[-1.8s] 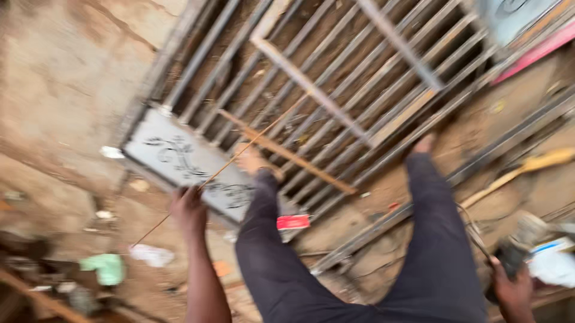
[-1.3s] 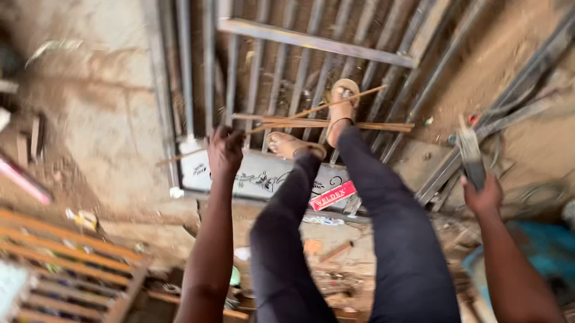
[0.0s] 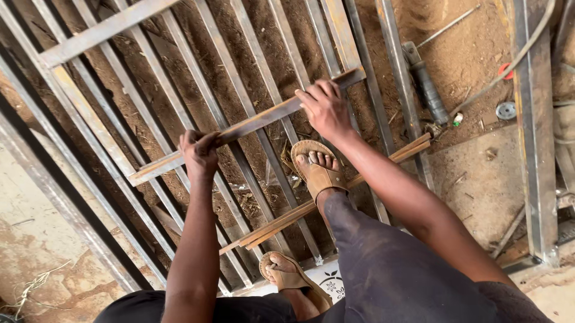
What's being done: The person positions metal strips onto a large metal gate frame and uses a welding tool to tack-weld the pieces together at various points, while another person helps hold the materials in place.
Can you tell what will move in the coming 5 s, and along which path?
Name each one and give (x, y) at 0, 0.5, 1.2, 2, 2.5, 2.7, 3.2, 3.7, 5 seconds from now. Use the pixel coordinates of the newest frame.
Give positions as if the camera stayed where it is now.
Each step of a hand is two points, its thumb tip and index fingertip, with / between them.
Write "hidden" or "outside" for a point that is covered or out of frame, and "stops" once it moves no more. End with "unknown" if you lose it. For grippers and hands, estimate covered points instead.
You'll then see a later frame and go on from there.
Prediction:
left hand: (215, 135)/(217, 131) (215, 137)/(218, 134) (223, 146)/(221, 132) (214, 145)/(215, 134) (217, 143)/(217, 133) (218, 145)/(215, 135) (210, 145)/(217, 133) (227, 135)/(233, 125) (224, 137)/(231, 126)
right hand: (303, 105)/(301, 95) (302, 99)/(297, 95) (299, 99)/(293, 96) (306, 94)/(301, 93) (302, 97)/(295, 96) (303, 113)/(288, 99) (297, 101)/(292, 97) (300, 102)/(295, 97) (365, 94)/(363, 89)

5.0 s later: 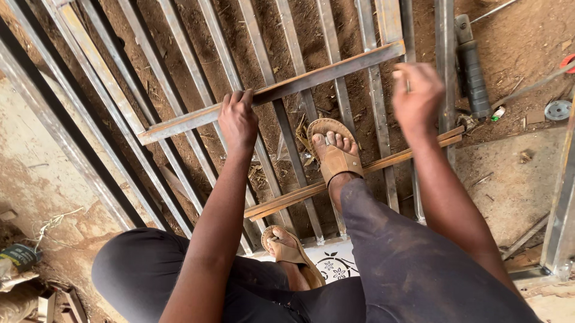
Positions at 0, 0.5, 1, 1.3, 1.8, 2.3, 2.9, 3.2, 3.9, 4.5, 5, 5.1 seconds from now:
thin rusty metal strip: (271, 87) (269, 84) (304, 57) (304, 30) (270, 15) (272, 10) (245, 39) (272, 84) (267, 89) (268, 88) stops
left hand: (240, 103)/(249, 91) (246, 102)/(251, 92) (301, 21)/(320, 7) outside outside outside (272, 48)/(280, 41) (219, 112)/(204, 97) (204, 122)/(204, 109) (206, 117)/(208, 109) (230, 107)/(235, 92) (247, 104)/(250, 87)
right hand: (402, 73)/(401, 66) (362, 47)/(361, 38) (320, 102)/(304, 115) (351, 133)/(314, 109) (314, 98)/(265, 58) (312, 94)/(266, 52) (352, 75)/(345, 63) (356, 62)/(343, 60) (347, 71)/(338, 71) (347, 65)/(337, 62) stops

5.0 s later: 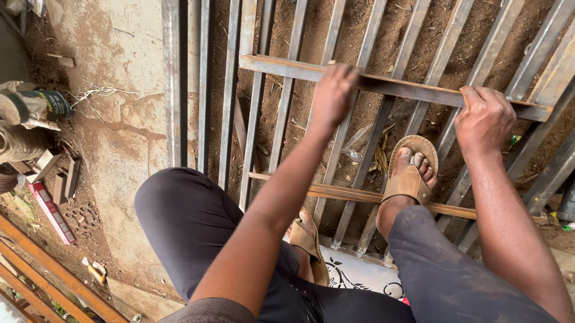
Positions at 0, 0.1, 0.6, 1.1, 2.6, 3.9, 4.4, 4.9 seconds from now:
thin rusty metal strip: (392, 80) (391, 81) (391, 82) (390, 84) (383, 80) (398, 82) (406, 84) (409, 82)
left hand: (343, 77)/(357, 66) (362, 83)/(377, 69) (395, 116)/(410, 102) (386, 120)/(379, 85) (353, 87)/(365, 67) (369, 76)/(382, 77) (372, 77)/(384, 76) (376, 78)/(385, 77)
right hand: (474, 98)/(467, 93) (474, 101)/(467, 94) (475, 101)/(467, 93) (475, 96)/(467, 92) (481, 103)/(469, 95) (456, 93)/(457, 87) (457, 95)/(458, 90) (461, 95)/(463, 89)

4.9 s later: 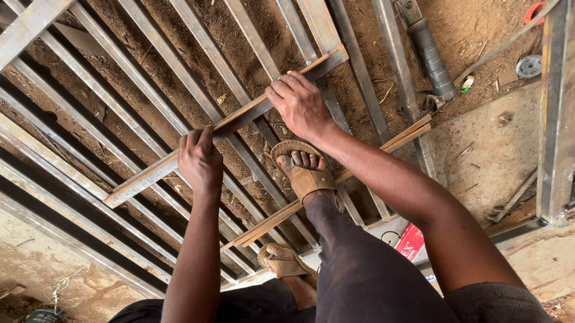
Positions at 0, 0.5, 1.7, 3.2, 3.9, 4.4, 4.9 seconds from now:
welding electrode holder with rod: (427, 48) (427, 48) (427, 48) (392, 195) (374, 173) (366, 171) (390, 156)
right hand: (274, 94)/(271, 88) (278, 91)/(274, 87) (273, 89)/(269, 84) (373, 206)/(399, 177) (356, 186)/(379, 160) (352, 183)/(378, 162) (373, 179)/(389, 154)

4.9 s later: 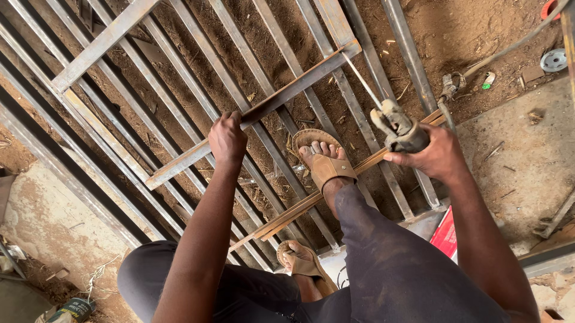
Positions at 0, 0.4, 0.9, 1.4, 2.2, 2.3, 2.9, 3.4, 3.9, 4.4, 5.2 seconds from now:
welding electrode holder with rod: (406, 135) (382, 149) (387, 145) (370, 155) (380, 150) (376, 153) (413, 129) (374, 151) (407, 130) (381, 149) (397, 136)
right hand: (390, 159)/(407, 139) (375, 166)/(398, 145) (377, 157)/(402, 142) (363, 169)/(383, 150) (371, 165)/(394, 142) (367, 166)/(388, 144) (397, 158)/(415, 129) (367, 164)/(391, 154) (392, 158)/(406, 140) (373, 164)/(398, 147) (388, 160)/(406, 133)

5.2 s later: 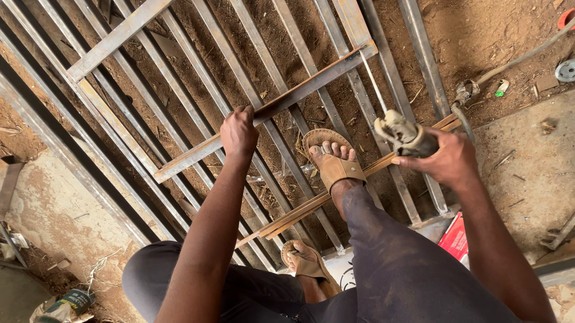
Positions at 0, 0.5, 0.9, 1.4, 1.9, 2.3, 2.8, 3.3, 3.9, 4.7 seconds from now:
welding electrode holder with rod: (410, 139) (395, 148) (405, 143) (389, 151) (439, 117) (408, 145) (407, 147) (395, 148) (391, 148) (388, 149)
left hand: (237, 122)/(248, 120) (238, 122)/(248, 121) (237, 123)/(248, 120) (239, 122)/(249, 120) (239, 120)/(250, 119) (240, 122)/(249, 119) (241, 116)/(249, 117) (246, 113)/(249, 119) (239, 123)/(248, 120) (241, 122)/(249, 118)
right hand: (400, 162)/(419, 136) (385, 162)/(407, 147) (395, 161)/(419, 142) (380, 166)/(404, 148) (421, 150)/(427, 130) (399, 167)/(425, 139) (394, 163)/(420, 138) (386, 167)/(408, 142) (380, 162)/(405, 142) (379, 165)/(403, 144)

